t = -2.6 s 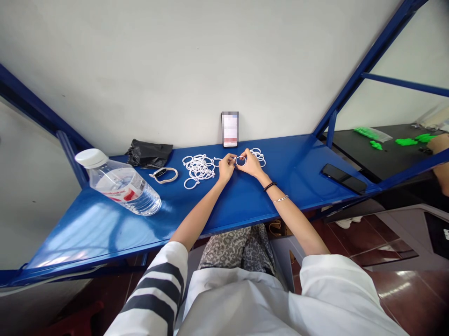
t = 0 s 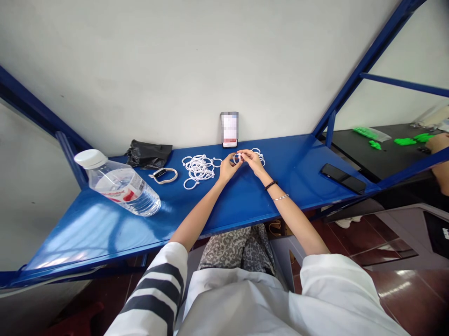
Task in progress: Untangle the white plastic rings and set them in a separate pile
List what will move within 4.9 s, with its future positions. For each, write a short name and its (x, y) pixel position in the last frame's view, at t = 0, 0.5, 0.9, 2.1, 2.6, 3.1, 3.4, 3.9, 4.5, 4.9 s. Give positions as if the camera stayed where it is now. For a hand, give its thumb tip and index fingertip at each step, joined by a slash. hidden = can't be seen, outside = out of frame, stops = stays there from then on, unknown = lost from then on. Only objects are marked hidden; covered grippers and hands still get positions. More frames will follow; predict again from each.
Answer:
left hand: (243, 161)/(238, 154) (240, 162)/(235, 153) (239, 161)/(237, 152) (234, 159)/(233, 149) (237, 155)/(235, 151) stops

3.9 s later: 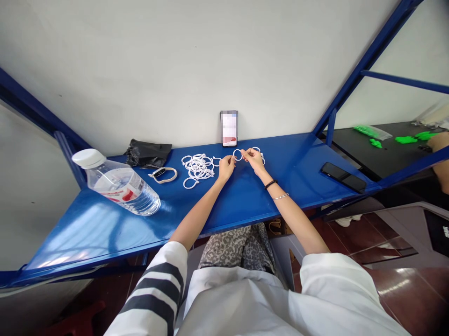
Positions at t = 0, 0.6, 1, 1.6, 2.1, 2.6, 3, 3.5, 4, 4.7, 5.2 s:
left hand: (234, 155)/(237, 159) (234, 154)/(234, 153) (237, 155)/(236, 152) (241, 156)/(239, 160) (238, 157)/(238, 160) (238, 157)/(238, 158) (234, 153)/(236, 159) (236, 154)/(239, 160) (244, 159)/(241, 156) (243, 159)/(240, 156) (240, 156)/(240, 156)
right hand: (241, 150)/(245, 157) (243, 150)/(239, 151) (243, 150)/(239, 151) (244, 149)/(241, 148) (243, 150)/(241, 150) (243, 150)/(241, 150) (241, 153)/(237, 150) (240, 152)/(237, 151) stops

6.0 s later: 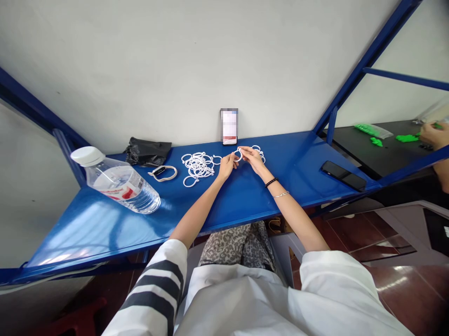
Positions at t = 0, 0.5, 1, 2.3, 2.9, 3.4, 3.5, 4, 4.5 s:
left hand: (235, 150)/(239, 160) (241, 154)/(240, 154) (243, 156)/(241, 155) (246, 159)/(240, 155) (241, 159)/(236, 151) (240, 159)/(237, 151) (240, 159)/(237, 152) (240, 154)/(240, 159) (244, 158)/(243, 159)

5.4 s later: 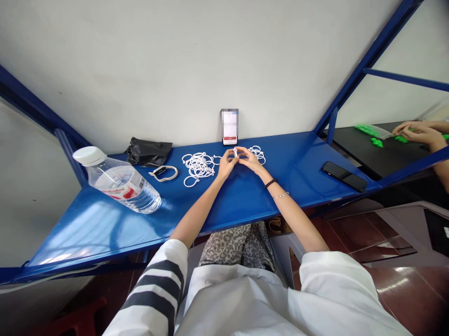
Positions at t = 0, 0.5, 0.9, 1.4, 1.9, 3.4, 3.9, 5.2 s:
left hand: (240, 156)/(236, 151) (236, 153)/(237, 151) (233, 149)/(234, 152) (233, 151)/(233, 154) (232, 152)/(232, 154) (235, 153)/(233, 153) stops

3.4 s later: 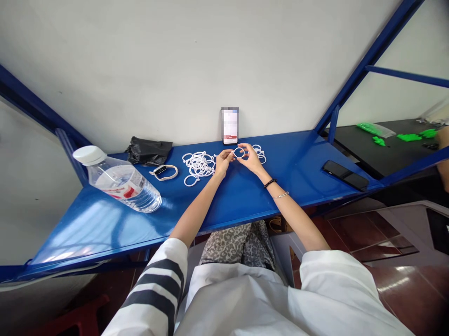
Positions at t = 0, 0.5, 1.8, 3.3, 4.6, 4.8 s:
left hand: (235, 152)/(233, 152) (235, 152)/(233, 151) (238, 153)/(234, 152) (239, 154)/(238, 155) (243, 155)/(242, 154) (244, 156)/(242, 155)

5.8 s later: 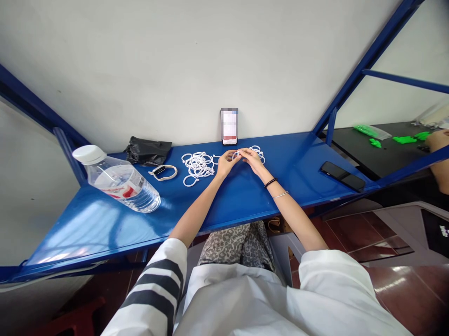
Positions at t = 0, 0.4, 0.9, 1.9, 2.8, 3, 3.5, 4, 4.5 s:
left hand: (242, 156)/(237, 152) (242, 157)/(235, 150) (239, 157)/(234, 149) (238, 157)/(234, 148) (240, 158)/(237, 149) (240, 158)/(238, 149) (237, 156)/(237, 152) (233, 157)/(234, 153) (233, 154)/(233, 154)

